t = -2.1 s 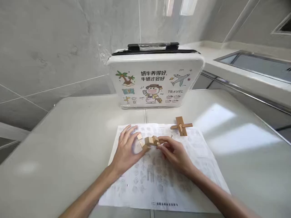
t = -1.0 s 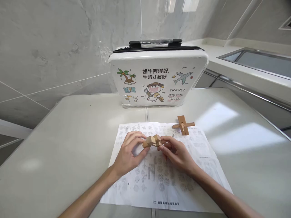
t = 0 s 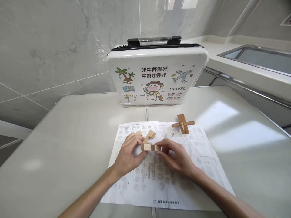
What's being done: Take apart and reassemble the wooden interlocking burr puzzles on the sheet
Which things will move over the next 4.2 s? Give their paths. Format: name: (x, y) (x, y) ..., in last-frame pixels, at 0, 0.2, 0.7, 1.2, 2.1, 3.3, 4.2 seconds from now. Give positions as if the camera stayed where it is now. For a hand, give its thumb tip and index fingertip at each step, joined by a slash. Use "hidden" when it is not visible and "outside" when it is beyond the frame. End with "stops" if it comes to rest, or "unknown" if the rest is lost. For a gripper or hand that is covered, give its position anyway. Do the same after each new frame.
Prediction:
light notched wooden bar: (139, 133) (139, 133) (139, 133) (147, 142) (147, 144) (126, 128) (121, 130)
light notched wooden bar: (148, 137) (145, 136) (132, 130) (139, 138) (140, 146) (123, 130) (117, 132)
light notched wooden bar: (151, 148) (148, 154) (156, 138) (156, 138) (152, 141) (128, 126) (125, 129)
brown wooden slat with notched slot: (183, 124) (183, 124) (183, 124) (183, 124) (183, 124) (183, 124) (164, 134)
brown wooden slat with notched slot: (183, 124) (183, 124) (183, 124) (183, 124) (183, 124) (183, 124) (166, 138)
brown wooden slat with closed slot: (183, 125) (183, 125) (183, 125) (183, 125) (183, 125) (183, 125) (166, 134)
left hand: (149, 149)/(145, 150) (144, 143)/(142, 146) (132, 135)/(129, 139) (140, 143)/(134, 147) (147, 154)/(149, 134) (131, 132)/(129, 123) (158, 152)/(156, 129)
right hand: (157, 152)/(156, 150) (155, 158)/(152, 155) (160, 142)/(163, 143) (160, 142)/(163, 145) (156, 149)/(157, 146) (179, 124)/(170, 130) (167, 150)/(170, 164)

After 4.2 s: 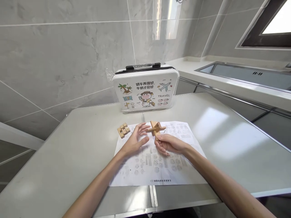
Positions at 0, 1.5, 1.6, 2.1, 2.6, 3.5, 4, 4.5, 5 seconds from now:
brown wooden slat with notched slot: (156, 129) (149, 135) (149, 136) (151, 134) (150, 136) (150, 136) (148, 135) (148, 134) (145, 134)
brown wooden slat with notched slot: (156, 129) (146, 140) (146, 141) (149, 139) stops
brown wooden slat with closed slot: (156, 128) (149, 136) (150, 137) (152, 140) (151, 142) (150, 143) (150, 143) (148, 142) (150, 138)
left hand: (149, 137)/(149, 124) (155, 144)/(149, 129) (155, 144)/(149, 129) (151, 138)/(149, 127) (149, 137)/(153, 135) (149, 138)/(150, 137) (148, 137)/(149, 137) (145, 134)/(147, 135) (145, 134)/(146, 135)
right hand: (156, 137)/(160, 148) (152, 134)/(153, 135) (153, 134)/(153, 136) (152, 135)/(153, 136) (152, 135)/(154, 136) (152, 134)/(155, 135) (152, 135)/(154, 136) (147, 155)/(148, 127) (149, 148)/(150, 126)

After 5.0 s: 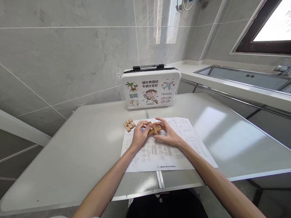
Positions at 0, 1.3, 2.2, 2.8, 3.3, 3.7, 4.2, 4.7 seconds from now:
brown wooden slat with notched slot: (151, 127) (149, 124) (150, 126) (150, 125) (150, 124) (150, 124) (145, 120) (147, 133)
brown wooden slat with closed slot: (155, 130) (152, 124) (158, 127) (159, 127) (159, 126) (159, 126) (166, 122) (162, 124)
left hand: (151, 124)/(151, 127) (146, 121)/(146, 126) (150, 124)/(149, 128) (149, 122)/(147, 127) (148, 121)/(147, 126) (148, 121)/(147, 126) (140, 118)/(140, 123) (147, 123)/(144, 130)
right hand: (155, 137)/(155, 119) (155, 134)/(155, 125) (156, 137)/(156, 120) (158, 135)/(157, 119) (158, 133)/(159, 118) (158, 133)/(159, 118) (160, 129)/(165, 115) (157, 133)/(160, 120)

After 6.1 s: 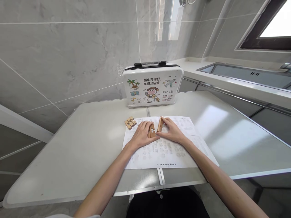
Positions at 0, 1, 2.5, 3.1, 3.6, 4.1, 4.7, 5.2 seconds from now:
brown wooden slat with notched slot: (150, 131) (150, 134) (127, 139) stops
brown wooden slat with notched slot: (153, 130) (152, 133) (133, 139) (130, 139) stops
brown wooden slat with closed slot: (160, 125) (156, 132) (138, 141) stops
left hand: (160, 139)/(156, 123) (162, 147)/(158, 124) (131, 131)/(132, 127) (124, 121)/(123, 120) (124, 122)/(123, 121) (124, 122)/(124, 122) (131, 124)/(126, 120) (137, 123)/(129, 116)
right hand: (157, 133)/(159, 116) (156, 140)/(153, 124) (160, 127)/(158, 125) (163, 121)/(162, 124) stops

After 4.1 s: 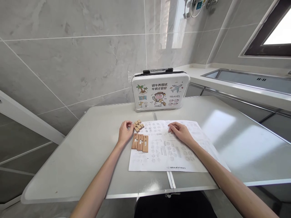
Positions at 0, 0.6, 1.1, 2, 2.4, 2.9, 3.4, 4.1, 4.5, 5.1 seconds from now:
light notched wooden bar: (139, 126) (138, 124) (139, 123) (168, 139) (167, 144) stops
light notched wooden bar: (136, 128) (135, 125) (136, 124) (163, 141) (162, 142) (162, 136) stops
light notched wooden bar: (141, 124) (141, 123) (141, 123) (171, 140) (172, 142) (171, 145) (171, 144) (173, 133) (174, 127) (166, 131)
left hand: (133, 124)/(132, 124) (140, 126)/(135, 122) (145, 125)/(138, 118) (176, 150)/(172, 133) (171, 154)/(169, 135) (168, 146)/(165, 129) (167, 144)/(163, 128) stops
right hand: (170, 125)/(169, 128) (169, 125)/(168, 127) (170, 125)/(168, 127) (170, 123)/(169, 125) (170, 124)/(168, 126) (169, 139)/(169, 138) (172, 140)/(169, 139) (171, 129)/(169, 132) (172, 125)/(169, 128) (167, 131)/(171, 134)

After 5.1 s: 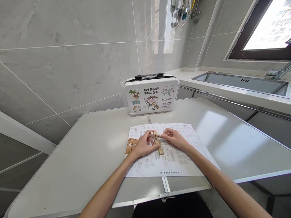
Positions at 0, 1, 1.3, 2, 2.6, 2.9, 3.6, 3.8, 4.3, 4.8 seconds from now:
light notched wooden bar: (161, 149) (161, 149) (161, 149) (161, 149) (161, 149) (161, 149) (162, 140) (162, 140) (160, 137) (159, 137)
light notched wooden bar: (156, 139) (157, 141) (157, 142) (157, 144) (154, 137) (152, 135) (152, 135) (152, 135) stops
light notched wooden bar: (159, 136) (156, 137) (156, 136) (157, 139) (153, 133) (151, 132) (151, 132) (151, 132) (153, 133) (153, 134)
left hand: (160, 147)/(157, 132) (162, 146)/(158, 134) (156, 138)/(159, 134) (163, 152)/(161, 136) (159, 143)/(155, 130) (157, 140)/(153, 129) (158, 139)/(153, 129) (158, 140)/(153, 130) (159, 142)/(154, 130) (159, 143)/(155, 131)
right hand: (160, 135)/(164, 138) (161, 135)/(162, 138) (160, 138)/(161, 139) (160, 137)/(161, 141) (162, 134)/(163, 137) (158, 147)/(161, 143) (160, 142)/(160, 138) (162, 142)/(164, 140) (162, 138)/(159, 138) (161, 139)/(160, 137)

